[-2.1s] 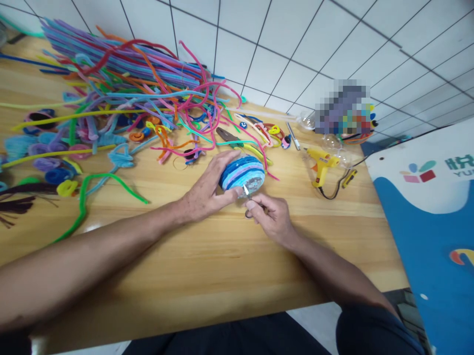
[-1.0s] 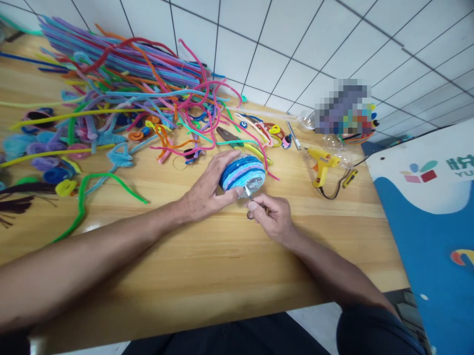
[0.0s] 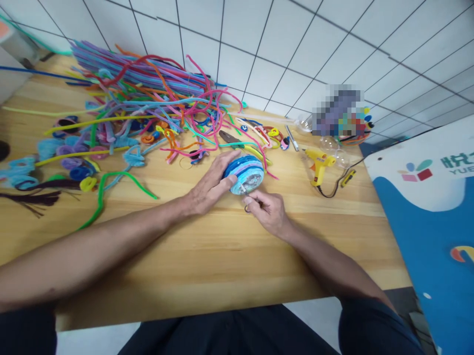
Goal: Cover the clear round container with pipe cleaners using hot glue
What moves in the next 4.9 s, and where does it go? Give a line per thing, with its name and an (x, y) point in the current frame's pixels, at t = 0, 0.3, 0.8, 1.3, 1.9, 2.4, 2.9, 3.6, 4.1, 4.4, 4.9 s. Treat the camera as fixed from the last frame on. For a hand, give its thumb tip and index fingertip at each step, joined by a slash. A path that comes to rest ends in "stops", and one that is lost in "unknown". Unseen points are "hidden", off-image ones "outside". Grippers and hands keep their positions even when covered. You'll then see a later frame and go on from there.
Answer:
small metal scissors: (247, 198) (246, 197) (274, 180) (276, 174) (250, 195) (276, 176) (277, 185) (275, 191) (280, 192) stops
left hand: (234, 179)/(241, 152) (236, 179)/(241, 151) (243, 191)/(242, 153) (243, 190)/(240, 152) (242, 194)/(242, 152) (245, 194)/(241, 153) (244, 193)/(241, 152) (239, 189)/(238, 152) stops
right hand: (244, 199)/(245, 209) (242, 196)/(244, 206) (270, 181)/(272, 194) (271, 182)/(271, 194) (249, 195)/(253, 207) (271, 180)/(268, 188) (275, 186)/(269, 180) (266, 191)/(263, 180) (268, 191)/(265, 178) stops

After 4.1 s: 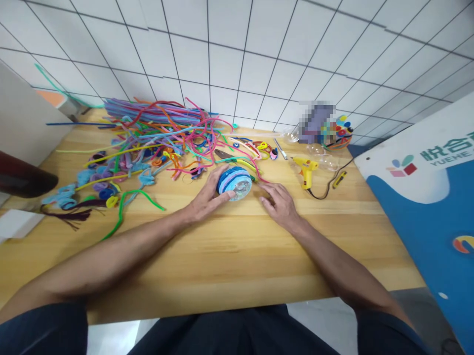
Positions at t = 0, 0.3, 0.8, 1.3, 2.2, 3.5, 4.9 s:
right hand: (261, 198)/(256, 187) (263, 200)/(259, 188) (263, 199)/(259, 188) (260, 201)/(257, 189) (268, 192)/(267, 185) (261, 186)/(258, 181) (246, 199)/(247, 180)

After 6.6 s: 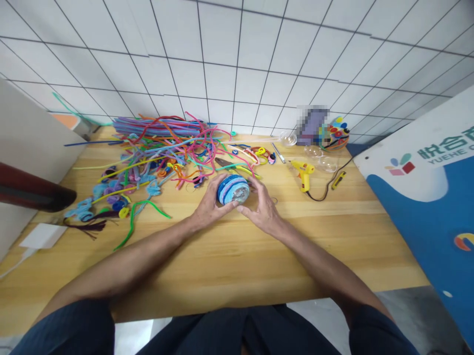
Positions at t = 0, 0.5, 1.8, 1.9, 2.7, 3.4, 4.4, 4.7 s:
small metal scissors: (272, 200) (272, 200) hidden hidden (240, 205) (246, 207) (247, 204) (241, 209)
left hand: (237, 204)/(228, 174) (228, 199)/(226, 176) (229, 202)/(227, 177) stops
right hand: (236, 207)/(248, 177) (236, 211)/(245, 183) (265, 193)/(265, 193) (266, 195)/(265, 195) (242, 207)/(239, 204) (243, 209)/(241, 203) (252, 205)/(246, 207) (243, 208)/(240, 209)

